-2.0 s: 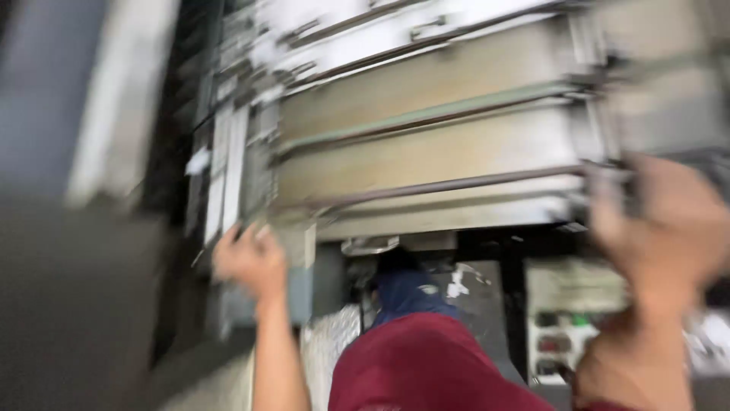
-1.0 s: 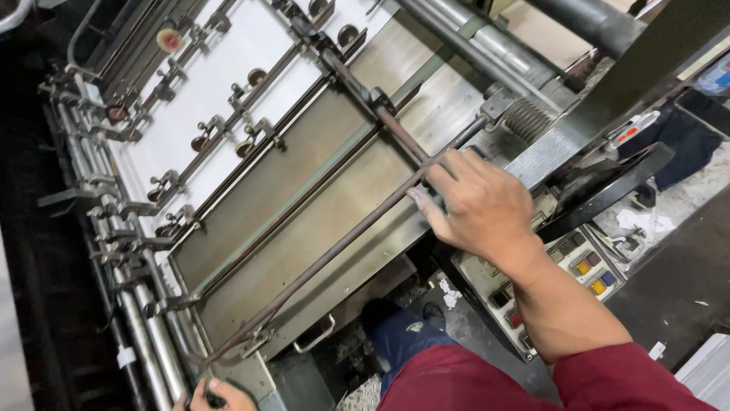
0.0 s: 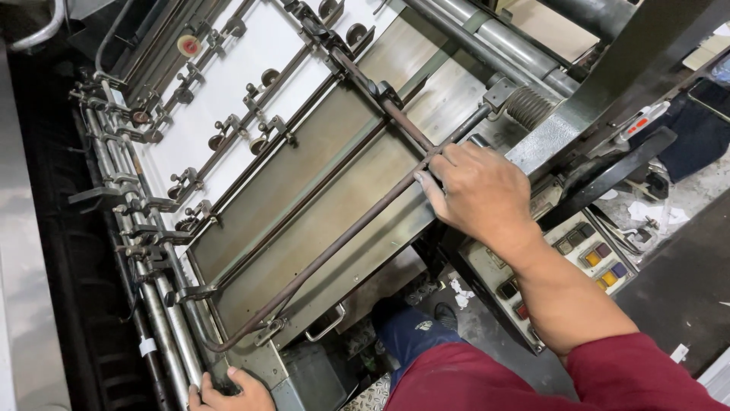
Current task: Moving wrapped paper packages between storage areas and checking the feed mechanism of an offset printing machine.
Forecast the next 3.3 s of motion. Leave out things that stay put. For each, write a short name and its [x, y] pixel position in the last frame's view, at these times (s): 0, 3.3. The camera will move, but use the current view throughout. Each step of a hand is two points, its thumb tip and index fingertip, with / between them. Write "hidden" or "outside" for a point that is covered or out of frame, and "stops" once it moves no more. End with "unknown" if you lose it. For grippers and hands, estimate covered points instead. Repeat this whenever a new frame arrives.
left hand: [230, 372]/[210, 382] [233, 352]/[212, 356]
right hand: [421, 178]/[441, 172] [468, 135]/[469, 132]

